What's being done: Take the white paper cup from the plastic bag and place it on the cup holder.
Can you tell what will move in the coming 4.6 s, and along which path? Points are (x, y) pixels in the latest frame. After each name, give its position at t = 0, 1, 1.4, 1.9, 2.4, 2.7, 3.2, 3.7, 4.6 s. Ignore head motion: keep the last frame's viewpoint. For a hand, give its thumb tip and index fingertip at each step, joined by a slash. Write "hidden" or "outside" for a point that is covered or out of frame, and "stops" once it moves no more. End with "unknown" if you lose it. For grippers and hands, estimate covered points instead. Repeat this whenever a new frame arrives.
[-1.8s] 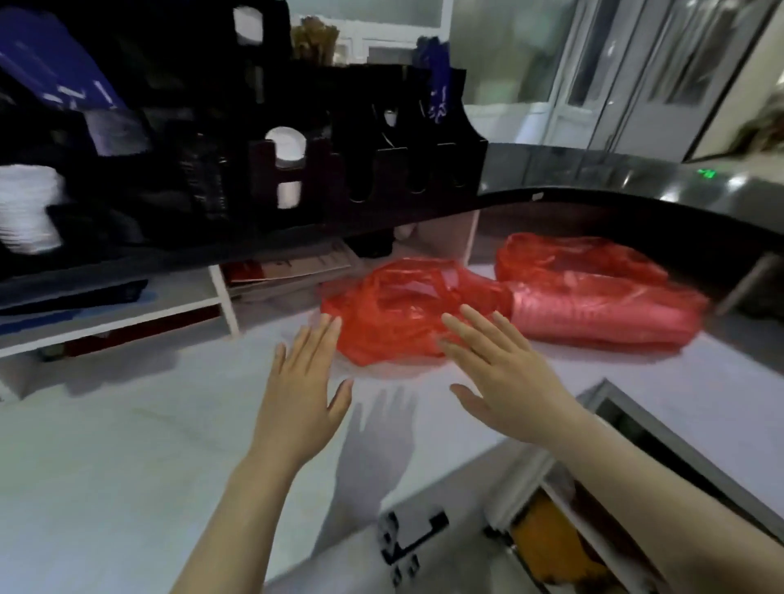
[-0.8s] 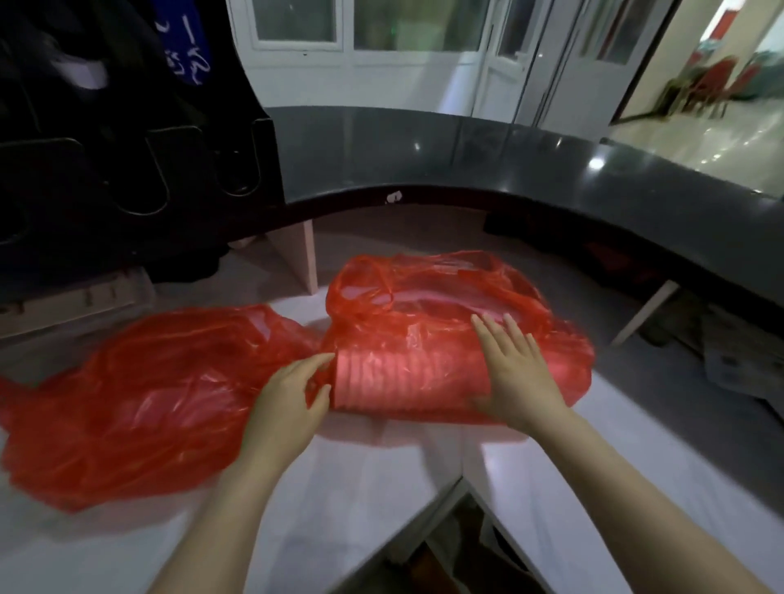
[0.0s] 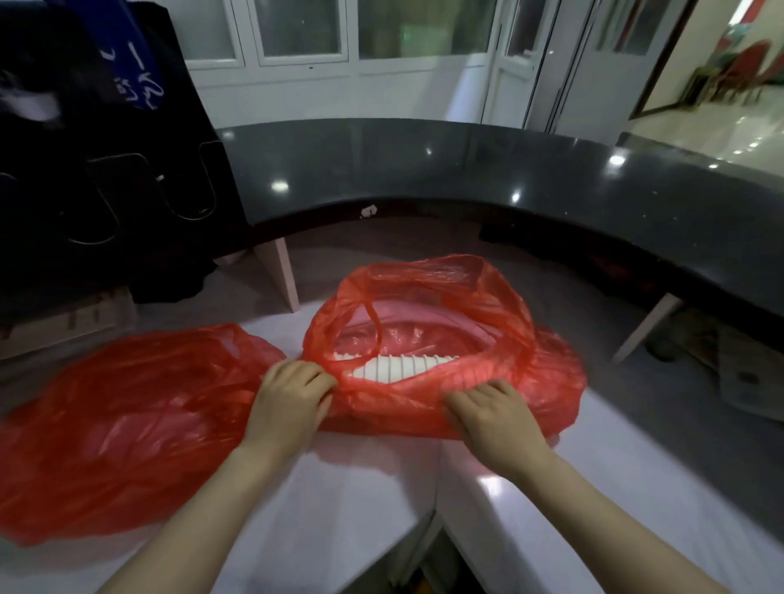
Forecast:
red plastic bag: (441, 349) (460, 376) (474, 376) (479, 393) (441, 382) (438, 375) (482, 394) (452, 408) (424, 418)
stack of white paper cups: (416, 372) (398, 378) (414, 374) (403, 385) (395, 297) (423, 282) (483, 320) (420, 323) (372, 330)
left hand: (329, 396)/(330, 390) (284, 402)/(279, 389) (296, 383)/(326, 332) (318, 412)/(341, 347) (359, 367)/(349, 311) (437, 311)/(412, 269) (455, 305)/(434, 278) (372, 288)/(350, 272) (331, 294)/(295, 286)
right hand: (446, 408)/(451, 409) (393, 401)/(383, 352) (396, 396)/(385, 333) (386, 409)/(387, 348) (391, 334)/(407, 264) (426, 332)/(454, 253) (544, 395)/(573, 331) (517, 418)/(523, 363) (476, 424)/(484, 370)

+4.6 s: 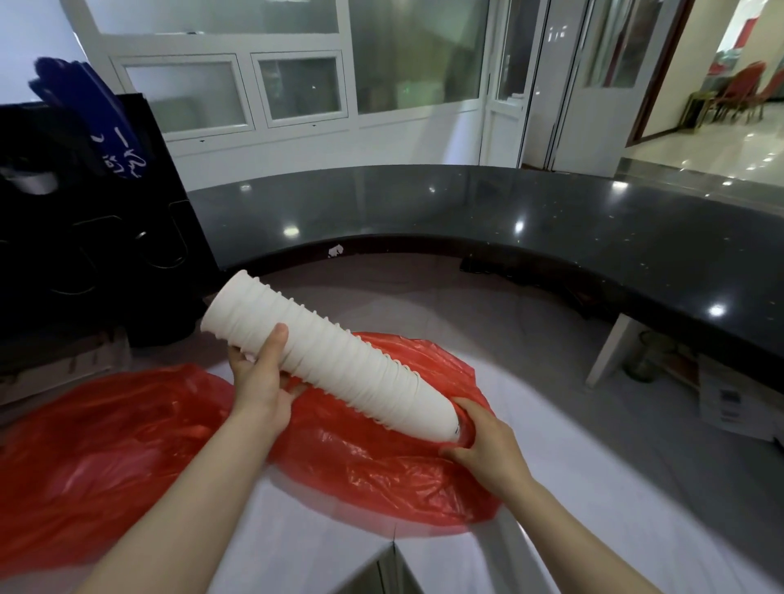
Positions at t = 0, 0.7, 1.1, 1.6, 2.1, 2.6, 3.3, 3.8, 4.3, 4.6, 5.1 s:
red plastic bag: (386, 447) (389, 430) (389, 430) (389, 430) (389, 430) hidden hidden hidden hidden hidden hidden
stack of white paper cups: (331, 361) (271, 360) (158, 373) outside hidden hidden hidden hidden hidden outside outside
left hand: (284, 328)/(255, 323) (185, 336)/(187, 347) (22, 374)/(40, 376) outside unknown
right hand: (437, 451)/(445, 396) (402, 380)/(422, 353) (323, 371)/(325, 360) outside unknown

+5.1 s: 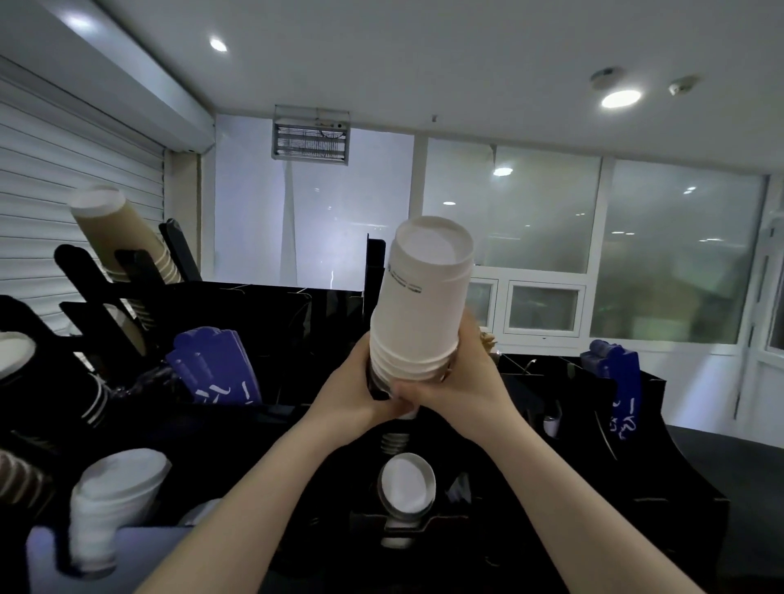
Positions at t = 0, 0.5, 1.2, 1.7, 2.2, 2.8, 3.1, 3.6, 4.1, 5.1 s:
stack of white paper cups: (419, 306) (409, 301) (409, 294) (403, 370) (405, 360) (408, 344) (408, 344) (408, 344) (408, 344) (407, 385)
short stack of white paper cups: hidden hidden hidden (455, 243) (436, 342) (429, 425) (415, 441) (414, 462) (417, 452) (417, 452)
left hand: (414, 403)/(396, 335) (416, 405)/(394, 340) (421, 396)/(398, 340) (420, 406)/(388, 331) (430, 466)/(405, 346) (371, 464)/(367, 389) (365, 461)/(373, 409) (371, 457)/(378, 427) (374, 412)/(352, 350) (390, 401)/(396, 351)
right hand: (388, 384)/(427, 302) (380, 373)/(428, 299) (376, 359)/(425, 286) (390, 342)/(450, 246) (427, 398)/(449, 319) (413, 438)/(450, 349) (396, 463)/(420, 372) (409, 494)/(412, 411) (414, 383)/(445, 326) (397, 386)/(400, 349)

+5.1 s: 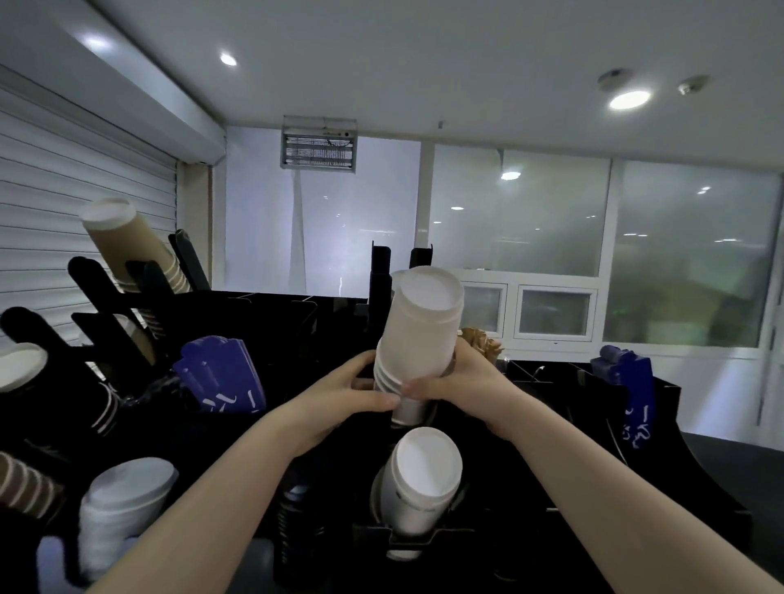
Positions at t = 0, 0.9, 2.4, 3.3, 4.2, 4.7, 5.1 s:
stack of white paper cups: (409, 394) (410, 374) (410, 374) (410, 374) (410, 378) (412, 377) (413, 371)
short stack of white paper cups: (420, 328) (449, 223) (399, 299) (407, 313) stops
left hand: (393, 410)/(399, 359) (378, 275)/(356, 211) (344, 334)/(349, 298) (357, 344)/(365, 311) (386, 365)/(380, 399) (386, 363)/(380, 402) (388, 353)/(390, 402)
right hand: (400, 395)/(403, 357) (443, 226)/(479, 160) (401, 306)/(414, 304) (418, 313)/(420, 328) (435, 348)/(421, 398) (435, 345)/(415, 389) (436, 345)/(424, 400)

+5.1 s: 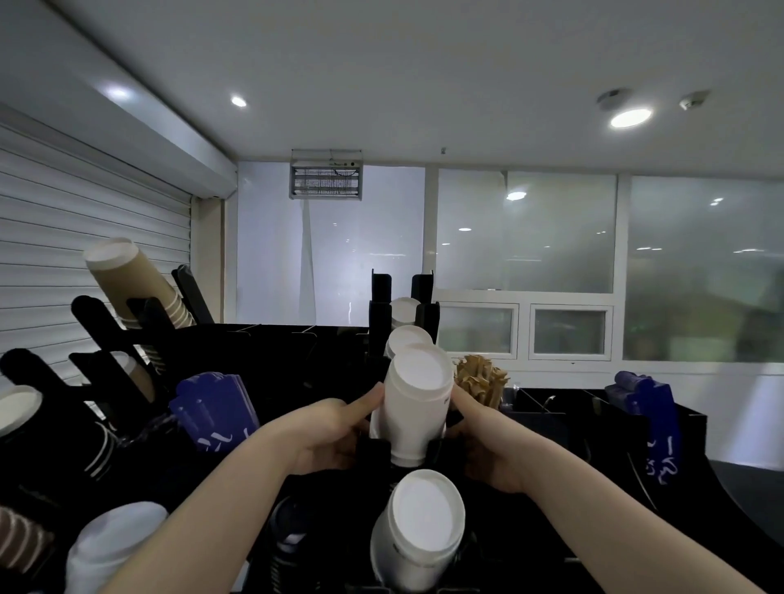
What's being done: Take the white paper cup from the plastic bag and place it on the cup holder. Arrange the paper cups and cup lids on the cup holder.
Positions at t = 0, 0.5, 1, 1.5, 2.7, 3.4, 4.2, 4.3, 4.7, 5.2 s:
stack of white paper cups: (414, 404) (409, 425) stops
short stack of white paper cups: hidden (427, 337) (413, 252) (449, 233) (404, 276) (403, 298) stops
left hand: (385, 386)/(390, 438) (385, 328)/(401, 370) (353, 275)/(372, 298) (337, 298)/(325, 267) (400, 334)/(382, 290) (400, 335)/(382, 290) (403, 332)/(382, 287) (403, 331)/(380, 285) (392, 329)/(387, 282) (303, 374)/(298, 291)
right hand: (437, 376)/(427, 435) (460, 309)/(447, 360) (491, 277)/(472, 195) (448, 239)/(494, 175) (399, 271)/(406, 233) (417, 299)/(397, 287) (418, 310)/(414, 279) (430, 311)/(422, 283) (418, 334)/(408, 297) (373, 356)/(365, 290)

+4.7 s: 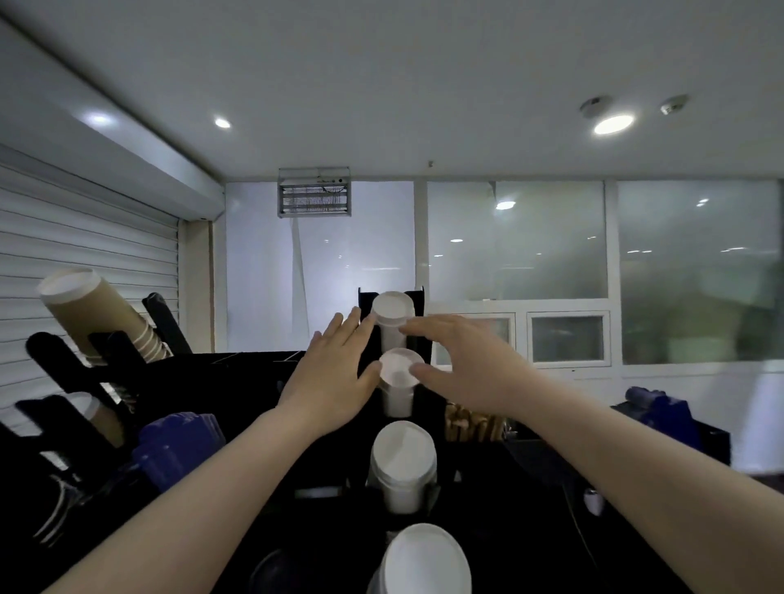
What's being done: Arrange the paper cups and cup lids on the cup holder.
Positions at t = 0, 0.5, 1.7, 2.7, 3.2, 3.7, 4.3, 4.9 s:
stack of brown paper cups: (98, 317) (98, 317) (98, 317) (114, 313) (114, 311) (114, 310) (117, 308) (133, 300)
left hand: (380, 354)/(372, 303) (272, 420)/(262, 323) outside (79, 312)/(85, 344) (76, 311)/(98, 346) (64, 311)/(94, 343) (65, 309)/(88, 345) (88, 300)/(107, 337)
right hand: (408, 359)/(396, 318) (354, 394)/(342, 317) outside (149, 328)/(143, 332) (146, 327)/(136, 335) (147, 326)/(133, 338) (149, 326)/(149, 331) (148, 310)/(153, 329)

